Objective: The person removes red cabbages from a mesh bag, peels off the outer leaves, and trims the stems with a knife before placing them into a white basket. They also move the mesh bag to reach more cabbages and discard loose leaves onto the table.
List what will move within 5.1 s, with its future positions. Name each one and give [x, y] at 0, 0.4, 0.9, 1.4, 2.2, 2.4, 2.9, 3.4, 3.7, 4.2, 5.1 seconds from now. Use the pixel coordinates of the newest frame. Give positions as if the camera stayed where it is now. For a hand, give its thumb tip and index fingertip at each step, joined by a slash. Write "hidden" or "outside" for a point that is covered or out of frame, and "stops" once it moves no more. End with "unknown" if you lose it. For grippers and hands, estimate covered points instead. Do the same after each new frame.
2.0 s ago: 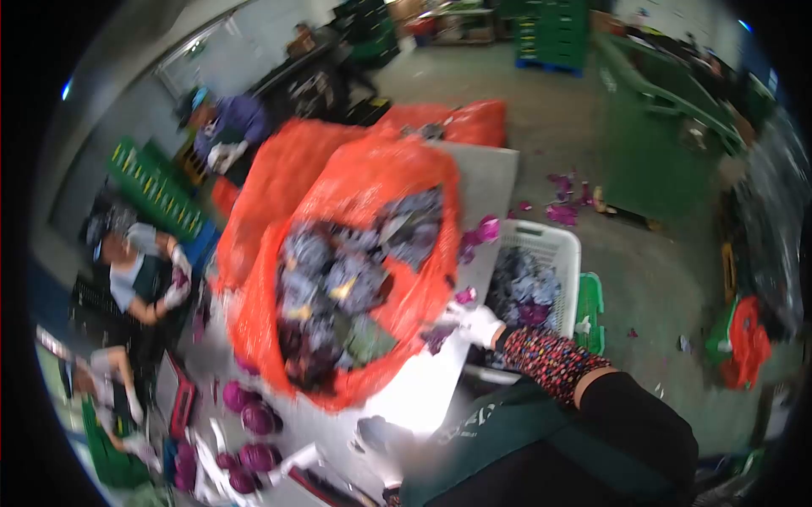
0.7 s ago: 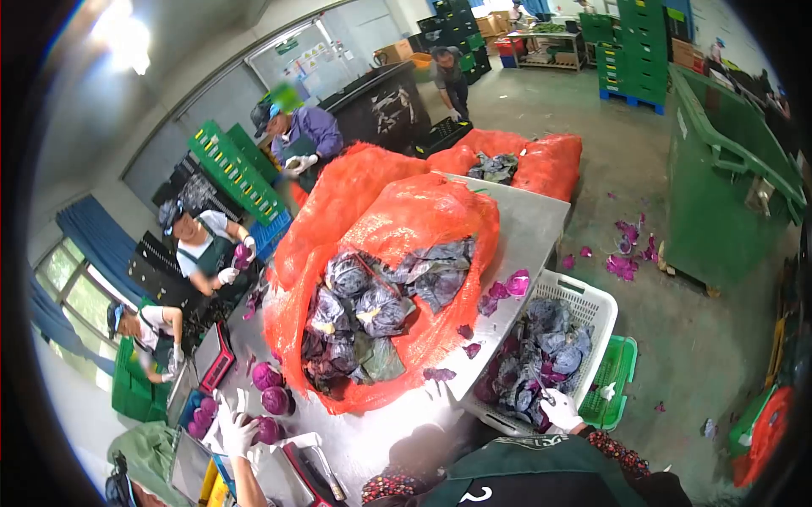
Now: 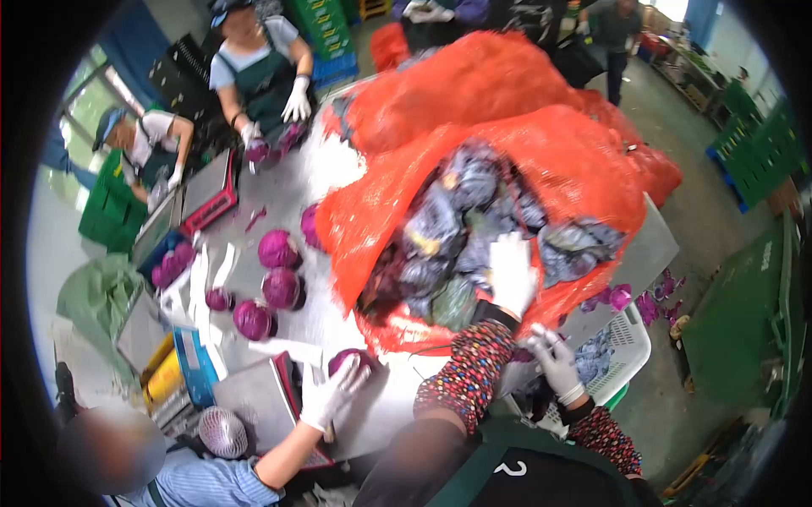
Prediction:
peeled red cabbage: [350, 366] [350, 366] [377, 363] [540, 334] [535, 353] [534, 351] [535, 345] [509, 356] [520, 353] [525, 350] [532, 363]
thin-bladed trimming knife: hidden hidden hidden [562, 363] [550, 345] [548, 345] [542, 335] [571, 331] [548, 331] [536, 343] [562, 323]
left hand: [532, 271]/[524, 246] [382, 374]/[349, 361] [398, 377]/[356, 350] [514, 362]/[508, 287] [525, 373]/[533, 327] [527, 371]/[533, 329] [532, 364]/[535, 322] [502, 383]/[496, 339] [507, 374]/[509, 330] [526, 371]/[524, 326] [522, 383]/[533, 334]
right hand: [537, 346]/[537, 327] [495, 326]/[503, 297] [477, 318]/[475, 292] [573, 337]/[537, 340] [549, 367]/[552, 352] [549, 366]/[556, 347] [544, 357]/[555, 336] [570, 345]/[572, 339] [543, 350]/[561, 326] [546, 361]/[553, 341] [562, 340]/[561, 329]

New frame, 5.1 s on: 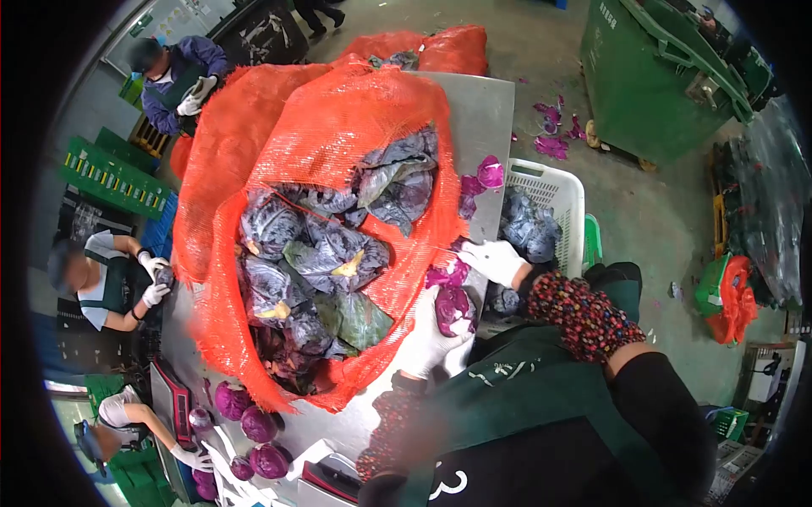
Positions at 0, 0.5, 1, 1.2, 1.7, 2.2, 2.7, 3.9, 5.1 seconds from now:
peeled red cabbage: [454, 311] [445, 307] [447, 306] [449, 307] [439, 307] [435, 307] [432, 310] [427, 329] [448, 298]
thin-bladed trimming knife: [454, 250] [427, 303] [426, 304] [418, 272] [442, 283] [463, 261] [434, 306] [433, 282] hidden
left hand: [466, 331]/[432, 287] [465, 326]/[436, 280] [456, 329]/[432, 287] [462, 331]/[412, 273] [457, 326]/[420, 289] [451, 323]/[414, 289] [453, 324]/[410, 290] [441, 351]/[404, 313] [467, 318]/[432, 280]
right hand: [468, 263]/[460, 254] [455, 316]/[449, 292] [447, 303]/[440, 291] [437, 288]/[437, 279] [450, 297]/[455, 277] [470, 283]/[469, 271] [455, 318]/[450, 287] [450, 297]/[449, 287] [475, 293]/[462, 278]

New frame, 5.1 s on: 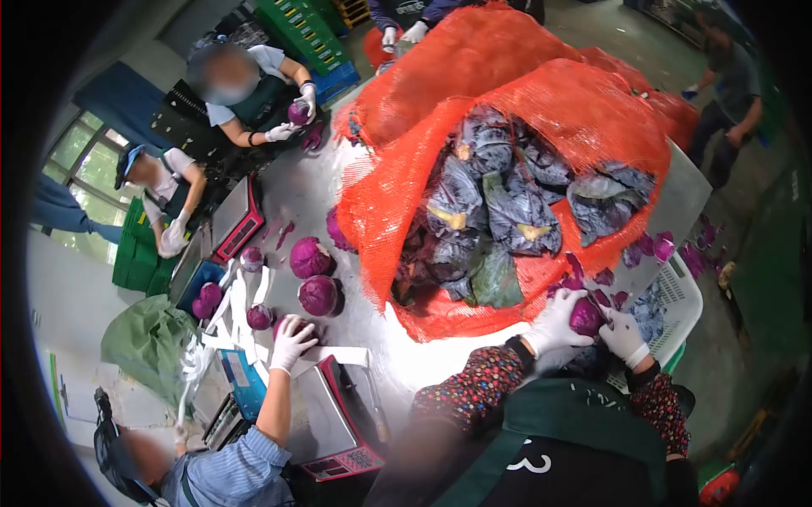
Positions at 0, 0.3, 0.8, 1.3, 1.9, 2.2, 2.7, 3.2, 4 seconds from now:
peeled red cabbage: [585, 316] [573, 323] [583, 314] [583, 320] [585, 325] [573, 303] [589, 291] [581, 300] [595, 326]
thin-bladed trimming knife: hidden hidden [610, 271] [608, 274] [606, 285] [654, 279] [605, 282] [614, 284] [629, 288]
long strip of purple cabbage leaf: hidden hidden [628, 256] [630, 260] [639, 274] [664, 275] [700, 320] stops
left hand: [587, 342]/[583, 292] [572, 357]/[573, 297] [584, 353]/[578, 268] [577, 358]/[580, 278] [581, 360]/[588, 289] [569, 339]/[563, 262] [599, 326]/[572, 254] [584, 322]/[567, 259] [594, 347]/[593, 281]
right hand: [603, 328]/[600, 309] [623, 315]/[620, 317] [608, 307]/[607, 289] [606, 302]/[611, 291] [606, 321]/[610, 312] [645, 302]/[655, 296] [601, 321]/[615, 303] [642, 307]/[653, 290] [622, 335]/[624, 324]

